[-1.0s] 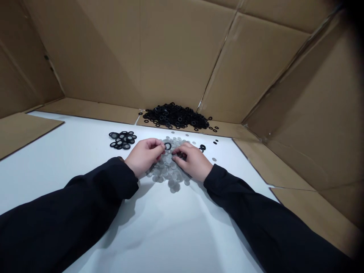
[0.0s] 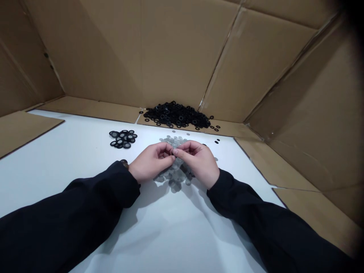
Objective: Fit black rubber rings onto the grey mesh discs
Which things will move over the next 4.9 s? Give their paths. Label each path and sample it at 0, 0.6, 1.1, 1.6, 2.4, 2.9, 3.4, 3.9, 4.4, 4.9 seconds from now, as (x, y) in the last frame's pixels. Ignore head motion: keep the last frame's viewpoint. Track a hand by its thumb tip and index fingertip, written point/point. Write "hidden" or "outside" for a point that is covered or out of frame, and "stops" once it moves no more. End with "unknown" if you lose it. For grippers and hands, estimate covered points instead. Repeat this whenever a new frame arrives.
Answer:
left hand: (178, 157)/(175, 158) (174, 156)/(171, 155) (175, 154)/(171, 155) (176, 152)/(172, 156) (175, 151)/(171, 154) (175, 149)/(171, 152) (176, 152)/(173, 154) (178, 152)/(174, 155) (176, 151)/(173, 155) (178, 154)/(174, 157)

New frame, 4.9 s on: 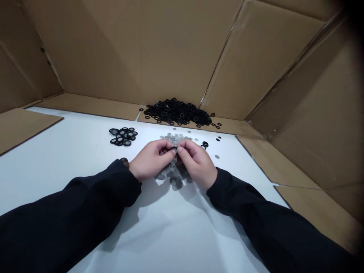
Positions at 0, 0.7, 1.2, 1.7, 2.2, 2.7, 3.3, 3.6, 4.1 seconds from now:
right hand: (178, 149)/(178, 154) (177, 149)/(177, 152) (176, 151)/(179, 156) (177, 153)/(178, 156) (178, 149)/(178, 152) (178, 151)/(179, 155) (176, 157)/(176, 149) (178, 158)/(172, 148) (176, 160)/(172, 151)

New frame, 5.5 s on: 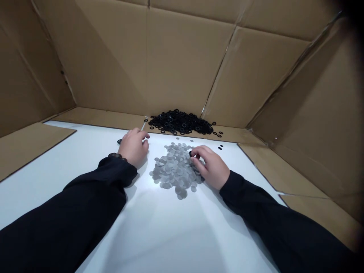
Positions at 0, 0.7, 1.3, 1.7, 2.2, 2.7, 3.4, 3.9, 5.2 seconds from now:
black rubber ring: (192, 154) (187, 162) (187, 160) (182, 163) (174, 156) (180, 162) (180, 160) stops
left hand: (147, 140)/(151, 140) (149, 150)/(148, 154) (164, 158)/(168, 156) (184, 162)/(180, 164) (175, 157)/(172, 160) (180, 163)/(177, 164) (181, 160)/(180, 163) (181, 156)/(181, 160) (182, 161)/(180, 162)
right hand: (193, 157)/(191, 157) (189, 167)/(187, 157) (188, 165)/(187, 157) (185, 167)/(181, 160) (182, 171)/(182, 169) (185, 161)/(186, 164) (184, 160)/(187, 164) (182, 158)/(187, 166) (181, 159)/(184, 162)

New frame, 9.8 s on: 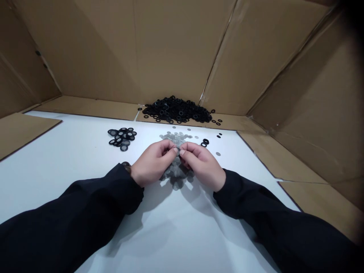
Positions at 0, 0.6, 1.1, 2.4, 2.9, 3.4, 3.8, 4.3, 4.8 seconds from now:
left hand: (180, 149)/(176, 156) (180, 156)/(176, 160) (180, 153)/(176, 158) stops

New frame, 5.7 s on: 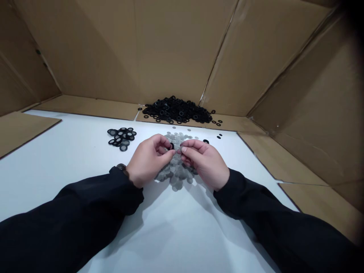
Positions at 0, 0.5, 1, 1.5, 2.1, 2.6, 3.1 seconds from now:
black rubber ring: (171, 146) (173, 151) (175, 153) (175, 152) (175, 150) (180, 152) (177, 154)
grey mesh disc: (182, 148) (181, 149) (176, 153) (176, 153) (175, 151) (179, 153) (177, 155)
left hand: (177, 152)/(170, 149) (179, 156)/(175, 148) (180, 159)/(178, 150) (179, 152)/(177, 152) (178, 150)/(176, 155) (182, 153)/(180, 158) (177, 158)/(176, 161)
right hand: (181, 149)/(181, 148) (180, 147)/(181, 150) (175, 154)/(179, 152) (174, 153)/(180, 155) (174, 152)/(180, 156) (179, 151)/(183, 155) (175, 157)/(180, 157)

